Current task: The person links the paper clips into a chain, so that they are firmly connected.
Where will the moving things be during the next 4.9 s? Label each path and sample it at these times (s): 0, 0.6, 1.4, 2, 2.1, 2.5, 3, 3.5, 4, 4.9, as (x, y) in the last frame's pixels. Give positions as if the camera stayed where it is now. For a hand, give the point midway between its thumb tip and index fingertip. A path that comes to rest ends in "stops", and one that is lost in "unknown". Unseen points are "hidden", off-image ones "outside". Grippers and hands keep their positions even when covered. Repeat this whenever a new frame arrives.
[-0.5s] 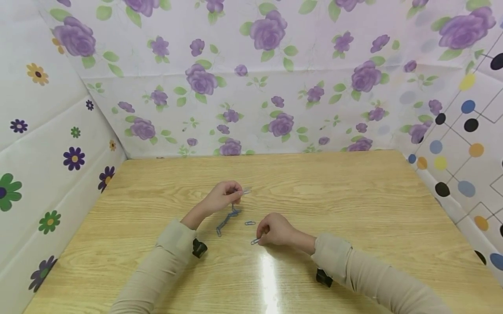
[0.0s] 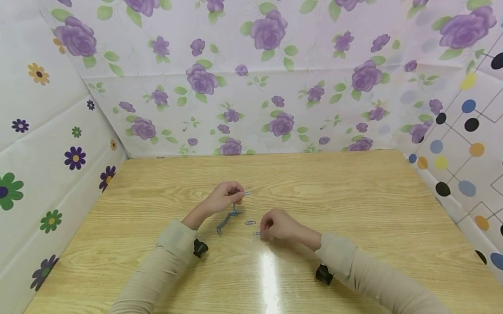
blue paper clip: (257, 234) (262, 210) (259, 201) (260, 202) (261, 201) (259, 200) (255, 195) (245, 187) (242, 185) (246, 187)
blue paper clip: (250, 222) (250, 222) (250, 222) (250, 222) (250, 222) (250, 222) (250, 222) (250, 222) (249, 227) (255, 192)
left hand: (242, 195) (244, 196) (249, 200) (244, 199) (243, 198) (248, 193) (248, 195) (239, 187) (235, 186) (240, 188)
right hand: (259, 233) (262, 211) (260, 202) (262, 201) (263, 200) (261, 200) (259, 201) (252, 218) (250, 224) (256, 193)

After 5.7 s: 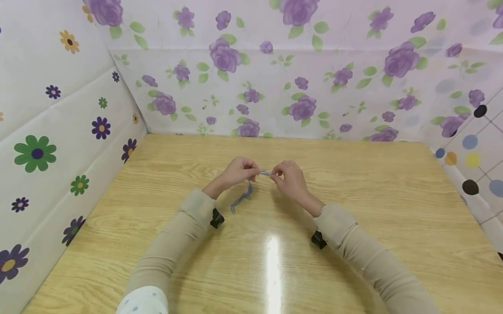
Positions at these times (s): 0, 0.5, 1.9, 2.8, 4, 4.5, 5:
blue paper clip chain: (247, 194) (247, 194) (232, 181) (252, 194) (274, 208) (276, 212) (277, 213)
blue paper clip: (268, 174) (270, 171) (235, 158) (249, 175) hidden hidden hidden
left hand: (256, 172) (261, 171) (232, 160) (245, 176) (268, 188) (275, 190) (275, 188)
right hand: (268, 176) (269, 173) (232, 208) (269, 216) (284, 189) stops

